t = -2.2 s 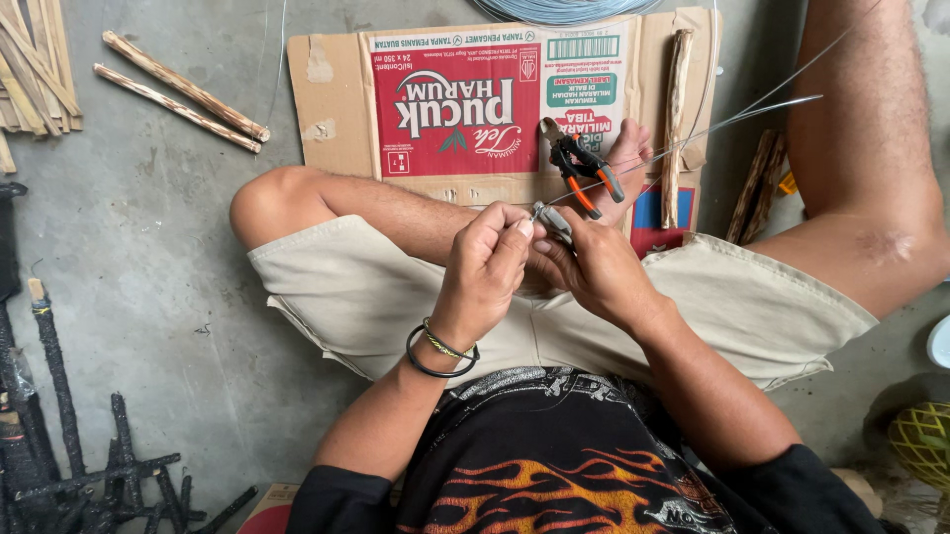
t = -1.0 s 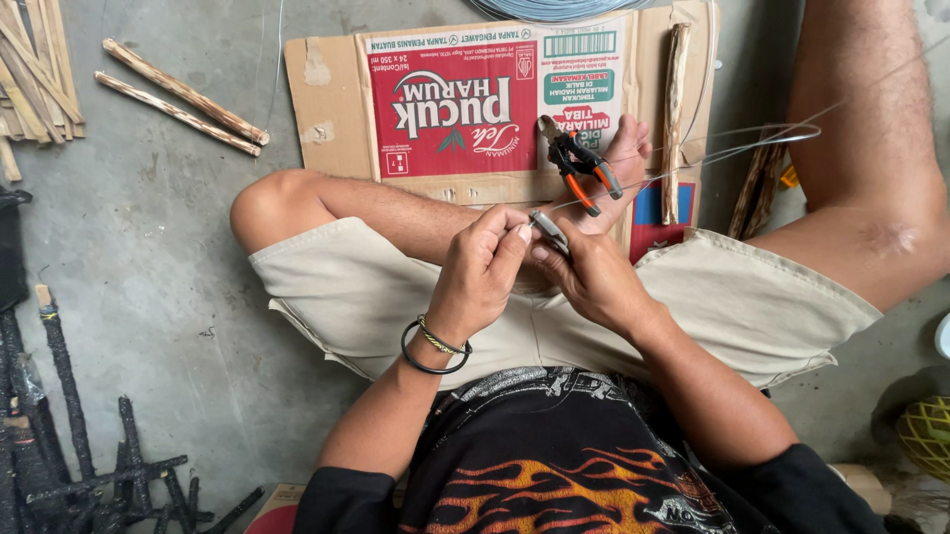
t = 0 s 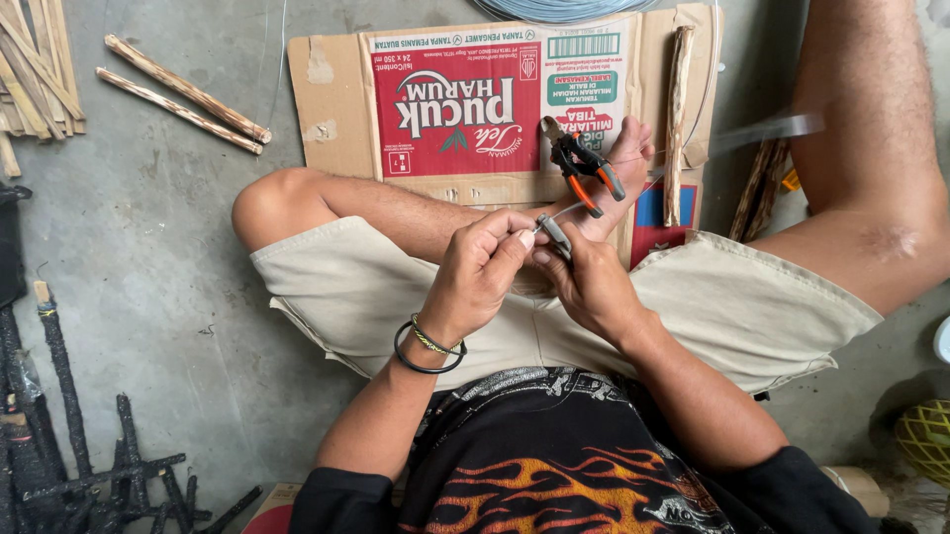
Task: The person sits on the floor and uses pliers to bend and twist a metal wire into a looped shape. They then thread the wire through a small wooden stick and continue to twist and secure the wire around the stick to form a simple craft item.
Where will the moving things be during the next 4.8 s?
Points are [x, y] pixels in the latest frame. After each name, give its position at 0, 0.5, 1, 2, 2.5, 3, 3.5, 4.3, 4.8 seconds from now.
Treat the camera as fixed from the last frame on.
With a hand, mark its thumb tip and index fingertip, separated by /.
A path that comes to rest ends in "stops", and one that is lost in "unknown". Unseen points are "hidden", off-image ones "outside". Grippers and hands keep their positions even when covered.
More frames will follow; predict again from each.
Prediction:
gray metal pliers: [555, 234] [562, 232] [562, 232] [559, 258] stops
hooked metal wire: [537, 225] [542, 218] [543, 224] [615, 200] [601, 185] [580, 180] [564, 181] [557, 173] [549, 184]
left hand: [528, 234]/[542, 238] [524, 229]/[541, 235] [528, 234]/[544, 243] [561, 200]/[557, 75] [579, 165]/[581, 84] [589, 161]/[566, 77] [554, 160]/[556, 80] [558, 157]/[557, 87] [538, 109]/[542, 106]
right hand: [537, 253]/[544, 237] [542, 251]/[542, 231] [539, 247]/[544, 223] [640, 193]/[645, 179] [591, 205]/[567, 202] [577, 207]/[551, 214] [568, 210]/[541, 219] [559, 211]/[531, 215] [549, 217]/[523, 216]

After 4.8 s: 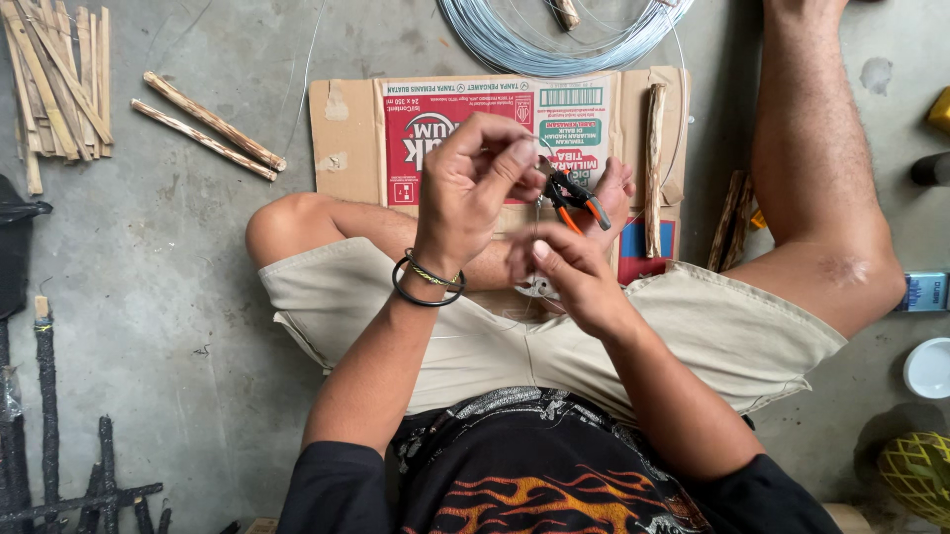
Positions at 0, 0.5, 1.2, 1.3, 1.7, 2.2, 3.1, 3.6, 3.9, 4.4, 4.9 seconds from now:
hooked metal wire: [537, 208] [584, 202] [589, 201] [594, 180] [665, 205] [728, 220] [643, 102] [586, 89] [669, 124] [574, 165] [465, 119]
long wooden stick: [653, 169] [653, 169] [653, 169] [653, 169] [661, 134] [712, 90] [655, 16] outside [548, 17] [528, 132] [528, 132]
left hand: [527, 142]/[529, 141] [569, 193]/[569, 187] [557, 156]/[567, 152] [567, 148]/[573, 144] [641, 192]/[649, 182] [665, 156]/[664, 146] [557, 90]/[564, 46] outside [477, 65]/[470, 47] outside unknown
right hand: [538, 239]/[515, 240] [596, 192]/[598, 201] [606, 181]/[606, 177] [605, 185]/[611, 175] [656, 224]/[647, 214] [716, 233]/[699, 214] [616, 156]/[595, 156] [591, 186]/[571, 190] [651, 184]/[618, 199] [603, 213]/[592, 238] [570, 216]/[547, 223]

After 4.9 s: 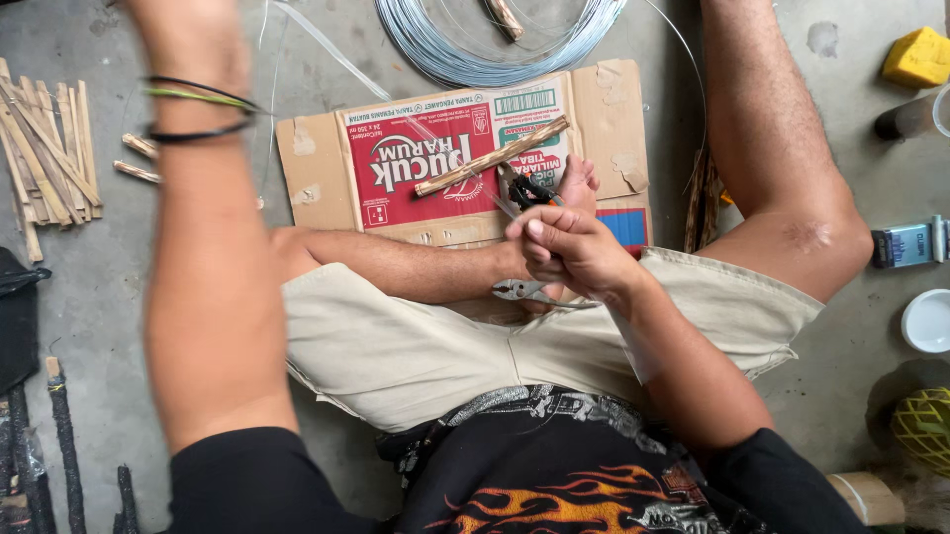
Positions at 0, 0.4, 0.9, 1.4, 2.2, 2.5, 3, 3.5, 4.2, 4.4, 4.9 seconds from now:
hooked metal wire: [423, 148] [322, 184] [396, 214] [381, 165] [338, 107] [363, 94] [380, 81] [418, 87] [412, 83] [420, 92] outside
short wooden stick: [503, 16] [503, 16] [503, 16] [503, 16] [503, 16] [502, 7] outside [504, 131] [485, 147] [536, 124] [625, 71]
right hand: [532, 225]/[512, 235] [545, 246]/[536, 255] [542, 281]/[534, 290] [513, 302]/[510, 311] [548, 71]/[548, 78] [513, 26]/[527, 15] [541, 30]/[542, 13] [491, 163]/[501, 155] [486, 163]/[490, 151] [520, 137]/[524, 136] [579, 95]/[581, 93]

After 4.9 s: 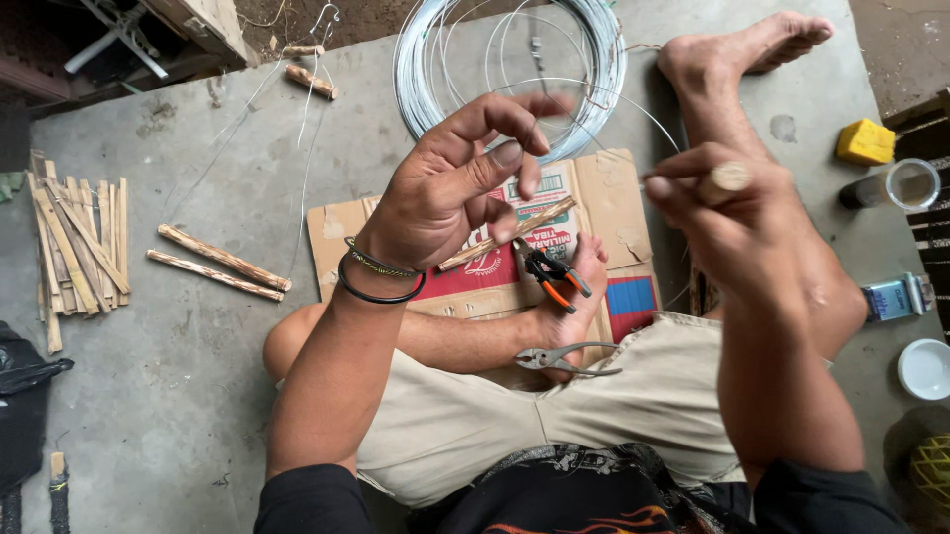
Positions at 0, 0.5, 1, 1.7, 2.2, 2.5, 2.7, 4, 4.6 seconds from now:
hooked metal wire: [540, 86] [557, 70] [546, 33] [529, 74] [549, 167] [568, 188] [575, 194] [554, 236] [549, 249]
short wooden stick: [720, 184] [704, 212] [652, 242] [699, 182] [651, 301] [611, 274] [615, 281] [585, 268] [578, 280]
left hand: [507, 153]/[524, 148] [591, 102]/[581, 55] [577, 54]/[585, 65] [537, 82]/[554, 99] [556, 171]/[575, 178] [571, 194]/[586, 203] [584, 201]/[596, 212] [593, 265]/[574, 233] [577, 275]/[571, 254]
right hand: [653, 189]/[655, 186] [648, 197]/[644, 158] [595, 224]/[594, 209] [710, 168]/[690, 135] [614, 276]/[656, 242] [610, 298]/[619, 266] [619, 298]/[630, 270] [588, 321]/[579, 292] [606, 283]/[614, 256]

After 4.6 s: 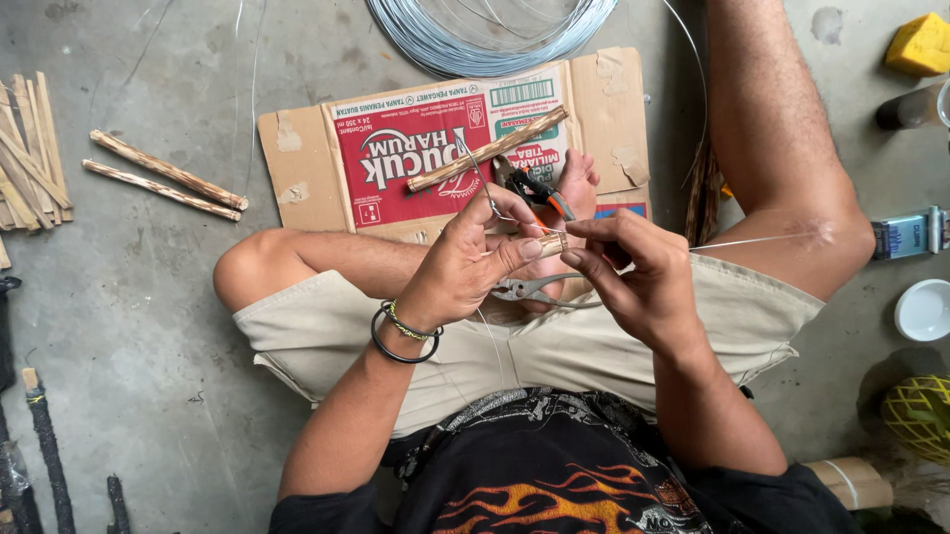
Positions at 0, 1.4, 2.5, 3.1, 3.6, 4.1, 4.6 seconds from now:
hooked metal wire: [505, 217] [510, 201] [686, 163] [601, 137] [579, 127] [563, 128] [558, 119]
short wooden stick: [540, 248] [559, 232] [660, 219] [591, 207] [574, 204] [568, 203] [562, 193]
left hand: [534, 244]/[528, 221] [555, 234]/[553, 210] [561, 229]/[552, 202] [530, 223]/[513, 195] [516, 222]/[499, 195] [511, 226]/[486, 197] [507, 215]/[483, 193]
right hand: [567, 251]/[574, 222] [577, 241]/[590, 231] [726, 235]/[740, 249] [649, 222]/[667, 230] [637, 218]/[650, 232] [629, 210]/[645, 232] [628, 198]/[643, 228]

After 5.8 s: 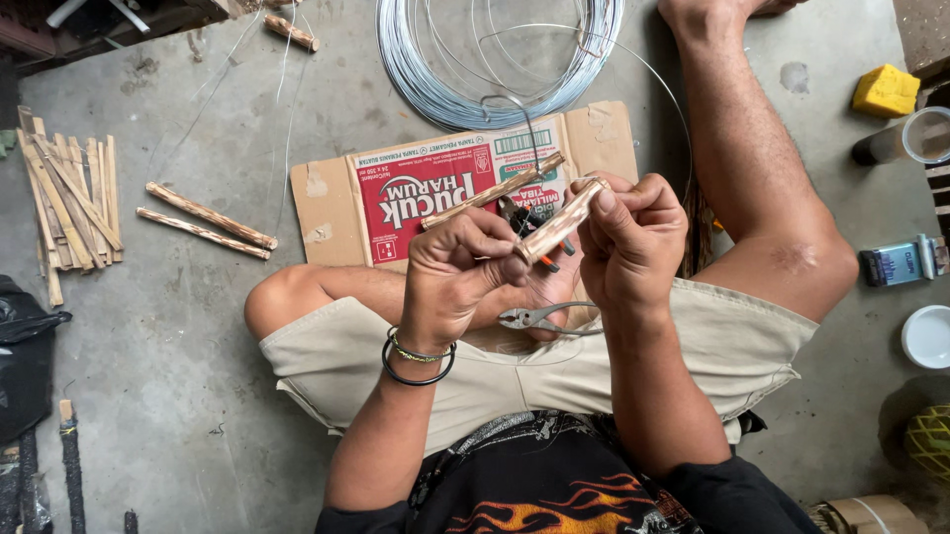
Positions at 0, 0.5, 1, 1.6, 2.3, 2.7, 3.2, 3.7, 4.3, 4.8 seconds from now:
hooked metal wire: [534, 185] [513, 287] [493, 324] [482, 323] [485, 308] [481, 304] [471, 300] [505, 333] [508, 319] [510, 331]
short wooden stick: [560, 221] [550, 301] [542, 323] [529, 330] [525, 324] [516, 320] [504, 317] [522, 355] [519, 365] [516, 374]
left hand: [516, 261]/[501, 256] [528, 373]/[541, 206] [523, 382]/[552, 256] [514, 388]/[532, 250] [504, 379]/[526, 256] [492, 376]/[519, 256] [475, 374]/[503, 273] [472, 397]/[536, 320] [447, 387]/[578, 278] [443, 390]/[574, 307]
right hand: [606, 196]/[628, 212] [575, 260]/[593, 255] [560, 285]/[574, 272] [547, 298]/[569, 285] [549, 293]/[569, 281] [551, 289]/[560, 284] [564, 292]/[563, 284] [563, 301]/[539, 275] [586, 322]/[531, 294] [587, 338]/[524, 268]

